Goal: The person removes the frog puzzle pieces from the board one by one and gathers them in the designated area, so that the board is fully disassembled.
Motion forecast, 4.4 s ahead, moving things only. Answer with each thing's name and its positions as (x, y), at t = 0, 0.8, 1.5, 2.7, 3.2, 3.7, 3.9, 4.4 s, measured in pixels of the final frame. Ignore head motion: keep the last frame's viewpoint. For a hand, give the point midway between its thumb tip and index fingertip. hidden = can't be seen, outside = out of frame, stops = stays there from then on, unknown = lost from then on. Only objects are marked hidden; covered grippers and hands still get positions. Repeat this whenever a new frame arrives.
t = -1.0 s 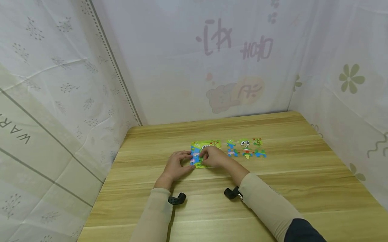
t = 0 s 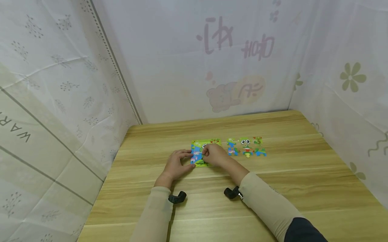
blue corner puzzle piece with pink lotus: (196, 159) (198, 158) (216, 158) (233, 162) stops
right hand: (200, 158) (202, 157) (216, 157) (234, 161) stops

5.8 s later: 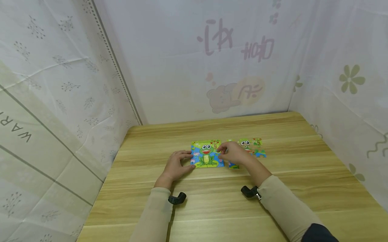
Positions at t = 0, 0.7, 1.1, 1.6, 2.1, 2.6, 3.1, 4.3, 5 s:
green frog belly puzzle piece: (207, 161) (207, 161) (207, 161) (207, 161) (207, 160) (207, 159) (207, 159) (222, 153) (242, 160)
right hand: (214, 156) (206, 161) (206, 161) (206, 162) (206, 161) (207, 159) (208, 160) (224, 155) (244, 162)

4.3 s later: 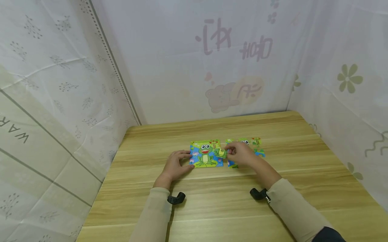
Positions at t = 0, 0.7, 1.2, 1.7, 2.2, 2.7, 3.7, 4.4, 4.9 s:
green frog belly puzzle piece: (221, 153) (241, 160) (247, 163) stops
right hand: (223, 155) (243, 161) (249, 164) (250, 164) (250, 165) (249, 164) (228, 155) (214, 159) (213, 161)

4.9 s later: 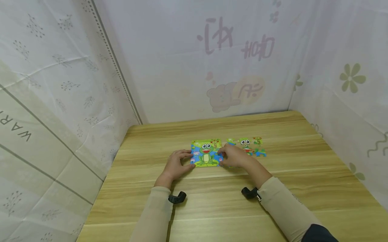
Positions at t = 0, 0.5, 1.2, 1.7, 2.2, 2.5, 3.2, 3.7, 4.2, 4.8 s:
blue corner puzzle piece with frog leg: (218, 161) (218, 161) (218, 161) (217, 160) (217, 158) (219, 157) (235, 156) (248, 157) (258, 158) (265, 163)
right hand: (214, 161) (214, 162) (215, 161) (215, 160) (215, 157) (219, 156) (235, 155) (248, 155) (259, 156) (266, 159)

